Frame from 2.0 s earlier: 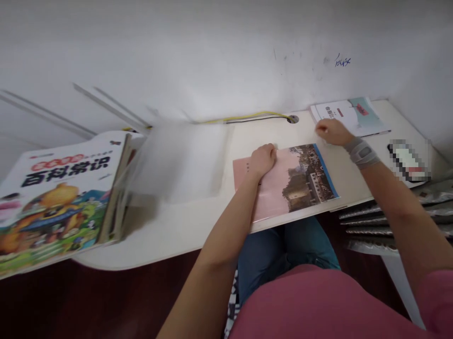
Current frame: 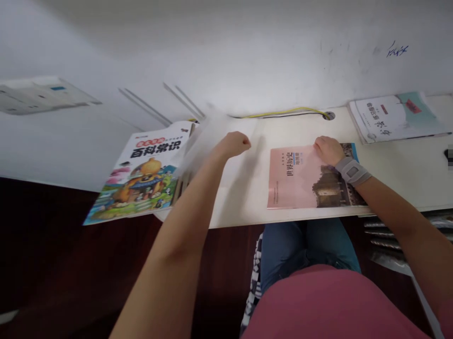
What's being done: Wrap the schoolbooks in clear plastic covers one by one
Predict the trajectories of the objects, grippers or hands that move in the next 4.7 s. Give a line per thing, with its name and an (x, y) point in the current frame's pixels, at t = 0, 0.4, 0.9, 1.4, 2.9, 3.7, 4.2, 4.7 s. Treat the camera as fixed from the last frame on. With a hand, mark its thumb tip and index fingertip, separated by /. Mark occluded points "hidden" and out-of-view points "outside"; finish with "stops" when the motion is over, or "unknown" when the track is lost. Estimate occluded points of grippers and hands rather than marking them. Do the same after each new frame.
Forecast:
left hand: (254, 143)/(255, 147) (285, 144)/(286, 151) (278, 145)/(279, 150) (292, 145)/(294, 150) (308, 156)/(303, 144) (266, 167)/(265, 166) (280, 173)/(275, 170) (279, 169)/(276, 165)
right hand: (316, 144)/(316, 145) (317, 142)/(317, 144) (316, 142)/(317, 144) (316, 142)/(317, 144) (325, 158)/(326, 145) (352, 186)/(353, 170) (352, 190)/(353, 173) (351, 189)/(352, 174)

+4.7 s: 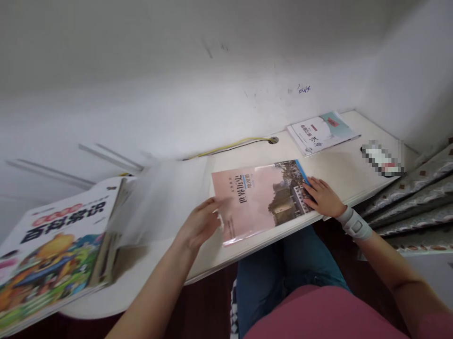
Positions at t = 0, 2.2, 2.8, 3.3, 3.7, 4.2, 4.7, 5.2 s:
pink history book in clear cover: (263, 199) (323, 130) (320, 133) stops
clear plastic cover sheet: (166, 201) (166, 201) (166, 201) (168, 197) (167, 198) (166, 203) (223, 185) (257, 195)
left hand: (227, 203)/(226, 200) (314, 137)/(316, 133) (269, 168)/(272, 162) (197, 216)/(191, 212) (182, 218)/(188, 223) (198, 198)/(204, 201) (122, 247)/(129, 227) (196, 242)/(193, 233)
right hand: (305, 200)/(303, 185) (310, 189)/(307, 190) (314, 189)/(310, 188) (313, 193)/(311, 189) (314, 193)/(312, 189) (272, 220)/(278, 191) (322, 180)/(317, 164) (315, 202)/(310, 191)

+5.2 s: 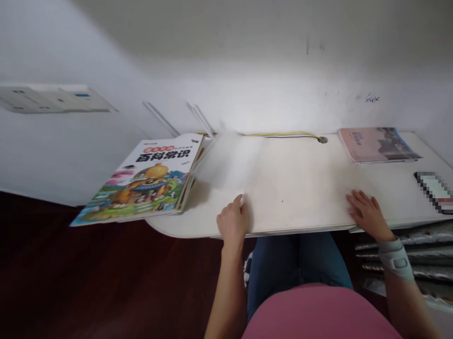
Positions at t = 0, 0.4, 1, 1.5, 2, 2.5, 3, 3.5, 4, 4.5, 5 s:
white encyclopedia book with cartoon cover: (147, 179) (147, 179) (143, 179) (143, 184) (106, 148) (302, 181) (299, 188) (277, 185) (271, 185) stops
left hand: (243, 205)/(241, 198) (243, 203)/(243, 196) (188, 191)/(174, 186) (172, 192)/(174, 189) (29, 207)/(16, 171) (276, 192)/(275, 181) (269, 197)/(271, 189) (246, 198)/(247, 189) (237, 199)/(236, 189) (236, 200)/(236, 192) (249, 203)/(246, 186)

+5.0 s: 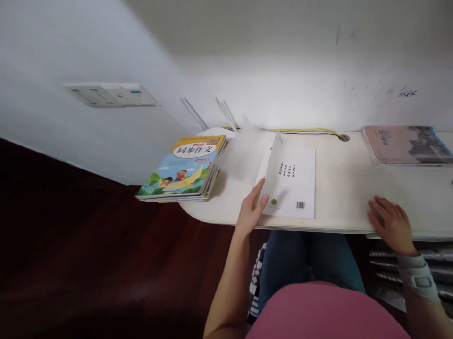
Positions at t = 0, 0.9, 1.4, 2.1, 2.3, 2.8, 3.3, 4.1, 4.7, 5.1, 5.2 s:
white encyclopedia book with cartoon cover: (288, 180) (291, 179) (288, 181) (287, 181) (287, 182) (286, 182) (287, 181) (300, 180) (304, 179) stops
left hand: (268, 196)/(265, 179) (327, 215)/(323, 186) (310, 209)/(308, 184) (282, 195)/(278, 180) (290, 198)/(287, 183) (294, 201)/(286, 185) (282, 208)/(266, 194) (347, 216)/(347, 200) (355, 220)/(358, 204) stops
right hand: (371, 214)/(370, 202) (328, 204)/(327, 212) (318, 206)/(316, 212) (309, 206)/(307, 207) (301, 197)/(298, 195) (300, 192)/(297, 199) (309, 200)/(307, 207) (355, 221)/(357, 204) (354, 223)/(362, 201) (369, 213)/(374, 198) (369, 212)/(374, 198)

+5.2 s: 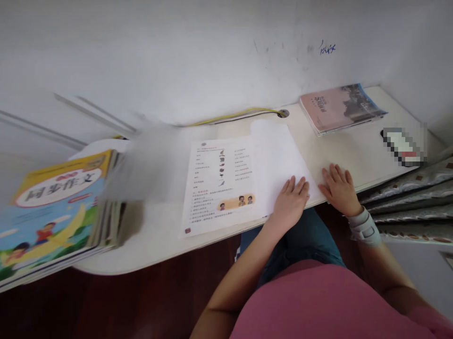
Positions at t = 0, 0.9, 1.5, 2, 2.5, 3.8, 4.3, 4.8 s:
left hand: (309, 196)/(309, 184) (299, 153)/(288, 139) (293, 147)/(292, 142) (288, 139)/(289, 132) (293, 144)/(289, 132) (284, 197)/(278, 175) (293, 193)/(287, 177) (294, 193)/(289, 178)

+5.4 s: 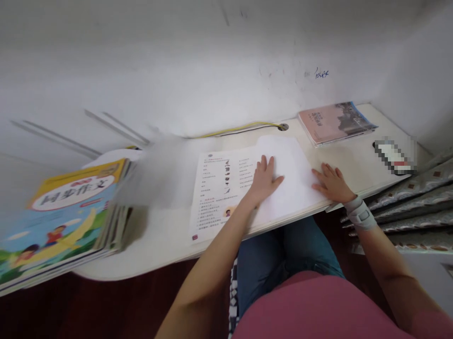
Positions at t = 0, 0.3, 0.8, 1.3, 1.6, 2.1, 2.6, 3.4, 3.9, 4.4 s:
white encyclopedia book with cartoon cover: (255, 187) (255, 185) (256, 183) (256, 182) (254, 183) (258, 183) (262, 183) (266, 181) (265, 181) (263, 184)
left hand: (282, 178)/(271, 159) (278, 182)/(274, 164) (283, 174)/(275, 160) (285, 172)/(277, 161) (294, 205)/(289, 182) unknown

